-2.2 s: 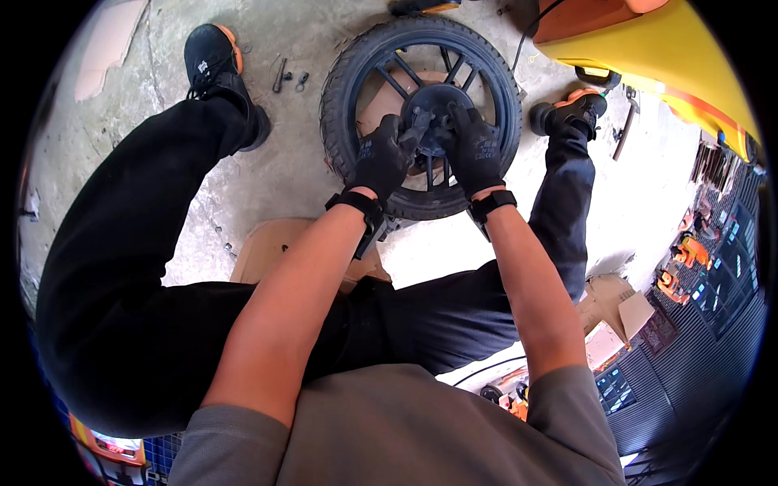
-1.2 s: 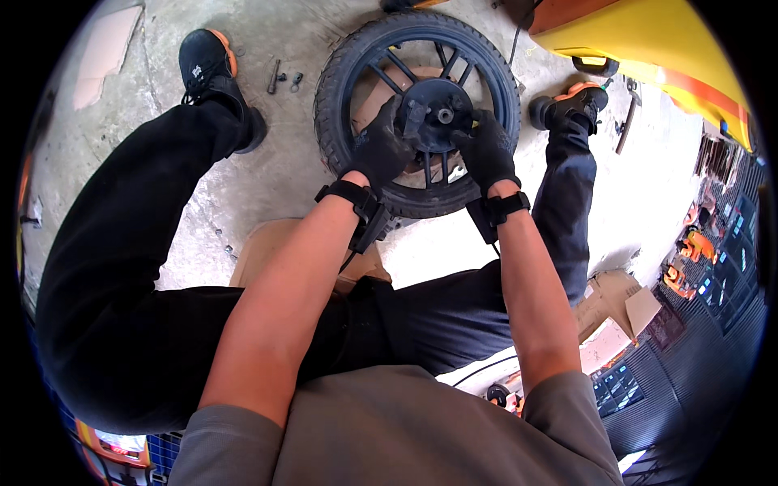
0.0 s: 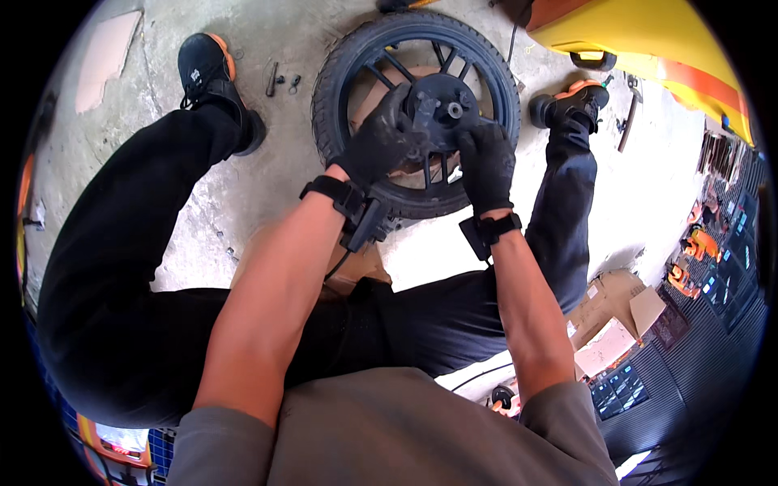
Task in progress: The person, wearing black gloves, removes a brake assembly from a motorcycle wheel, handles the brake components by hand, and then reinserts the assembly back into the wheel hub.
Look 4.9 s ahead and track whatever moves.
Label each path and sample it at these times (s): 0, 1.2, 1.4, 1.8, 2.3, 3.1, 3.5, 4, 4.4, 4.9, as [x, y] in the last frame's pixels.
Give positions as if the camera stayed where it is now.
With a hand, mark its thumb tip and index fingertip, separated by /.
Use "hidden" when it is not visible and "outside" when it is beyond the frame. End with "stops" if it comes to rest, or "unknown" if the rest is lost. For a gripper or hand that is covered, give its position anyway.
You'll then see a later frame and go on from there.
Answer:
round black drum brake assembly: [444, 112] [556, 177] [566, 180] [572, 185] [572, 181] [549, 159] [537, 147] [430, 114] stops
left hand: [422, 133]/[414, 89] [563, 290]/[591, 247] [571, 267]/[591, 217] [571, 267]/[579, 214] [570, 254]/[584, 203] [552, 245]/[563, 192] [517, 172]/[511, 155] [420, 124]/[407, 113] stops
right hand: [465, 131]/[472, 128] [565, 252]/[548, 224] [566, 244]/[551, 215] [562, 240]/[550, 210] [564, 227]/[557, 197] unknown

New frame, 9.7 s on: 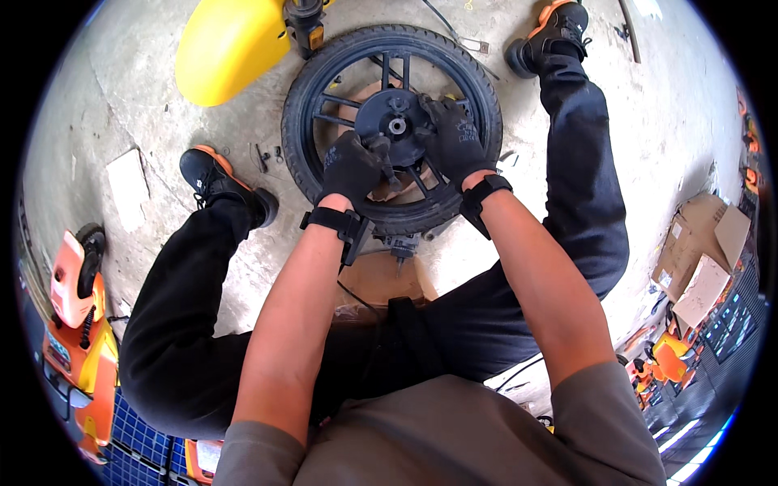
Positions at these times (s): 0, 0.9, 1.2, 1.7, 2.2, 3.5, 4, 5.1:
round black drum brake assembly: [395, 126] [396, 129] [397, 129] [397, 127] [398, 126] [415, 121] [416, 121] [403, 123]
left hand: [385, 141]/[369, 145] [386, 141]/[371, 141] [384, 134]/[368, 140] [391, 145]/[372, 154] [378, 135]/[365, 147] [402, 139]/[388, 137] [408, 142]/[386, 137] [397, 143]/[373, 128]
right hand: [425, 131]/[423, 103] [420, 137]/[428, 105] [426, 139]/[431, 108] [425, 129]/[423, 97] [426, 116]/[439, 103] [436, 125]/[440, 95] [426, 139]/[433, 81] [404, 139]/[409, 97]

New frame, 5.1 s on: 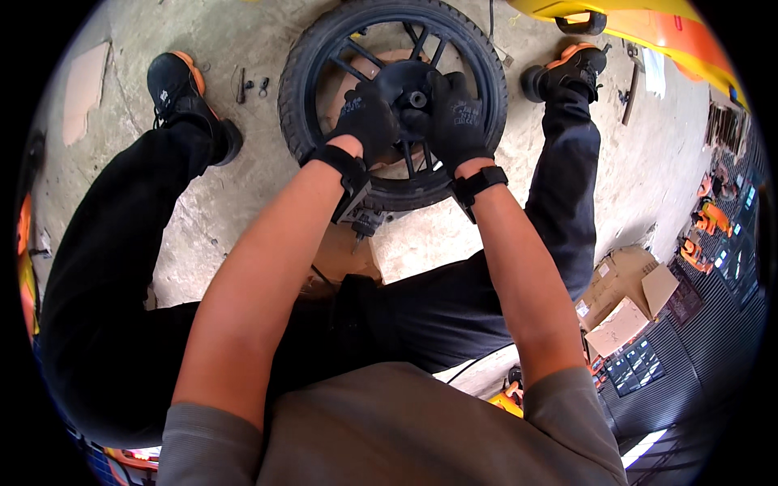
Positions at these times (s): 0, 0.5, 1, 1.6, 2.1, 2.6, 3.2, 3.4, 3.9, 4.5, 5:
round black drum brake assembly: [410, 98] [406, 99] [409, 85] [421, 81] [423, 87] [417, 91] [419, 89] [426, 89] [413, 88] [412, 92] [429, 87]
left hand: [393, 116]/[372, 93] [390, 114]/[372, 97] [271, 14]/outside [252, 127]/[226, 67] [275, 113]/[252, 57] [272, 101]/[255, 51] [274, 69]/[263, 32] unknown
right hand: [408, 115]/[429, 76] [405, 114]/[426, 78] [403, 98]/[412, 61] [412, 81]/[438, 91] [425, 93]/[423, 66] [417, 88]/[428, 67] [421, 90]/[426, 67] [426, 88]/[431, 67] [415, 90]/[419, 65] [407, 111]/[427, 85] [403, 110]/[426, 95]

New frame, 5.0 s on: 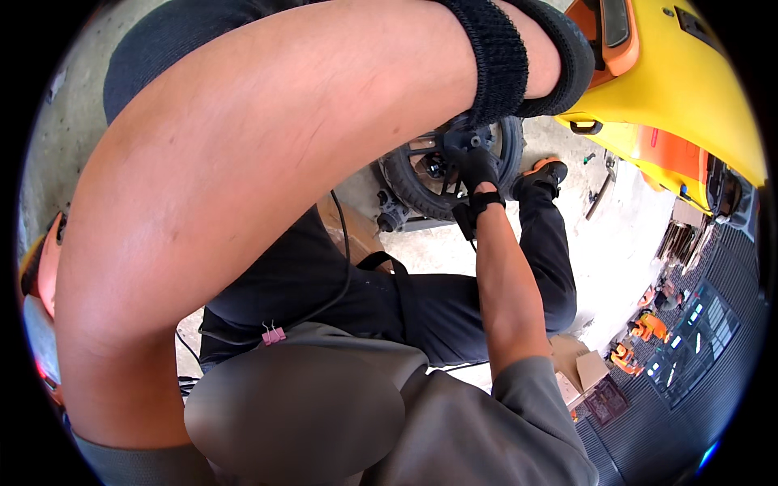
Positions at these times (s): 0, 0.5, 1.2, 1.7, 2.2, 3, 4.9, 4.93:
round black drum brake assembly: [468, 141] [467, 142] [475, 147] [549, 172] [569, 180] [580, 208] [528, 77] [532, 80]
right hand: [446, 148]/[460, 147] [450, 148]/[462, 156] [457, 159]/[463, 161] [557, 176]/[544, 180] [587, 221]/[556, 198] [604, 236]/[583, 201] [463, 135]/[465, 139] [460, 135]/[465, 139]

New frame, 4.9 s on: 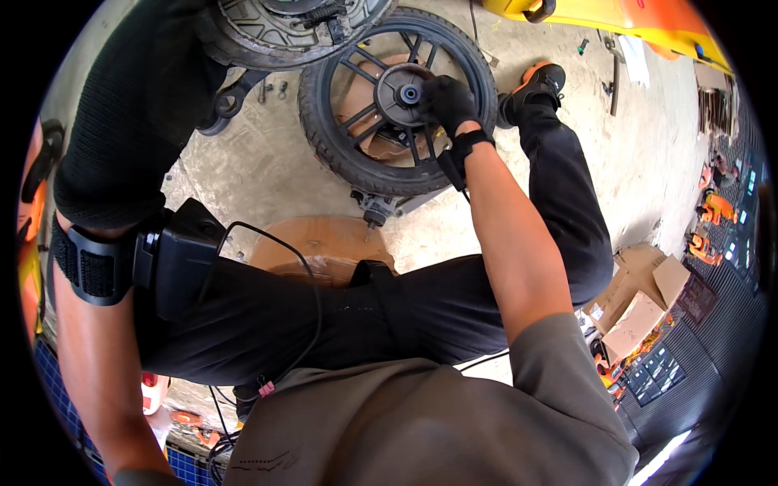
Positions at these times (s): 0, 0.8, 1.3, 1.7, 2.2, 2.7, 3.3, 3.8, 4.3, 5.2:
round black drum brake assembly: [298, 17] [286, 18] [294, 18] outside outside [379, 33] [380, 37] [383, 30] [384, 28] [378, 25]
left hand: [236, 19]/outside outside outside [226, 42]/outside [262, 15]/outside [281, 58]/[313, 9] [295, 53]/[318, 2] [295, 86]/outside [289, 91]/outside [290, 1]/outside
right hand: [405, 88]/[416, 87] [408, 97]/[419, 93] [478, 60]/[473, 62] [511, 115]/[503, 106] [479, 102]/[451, 79] [451, 104]/[423, 58] [456, 92]/[420, 64] [455, 95]/[420, 62] [455, 99]/[421, 58] [465, 90]/[425, 52]

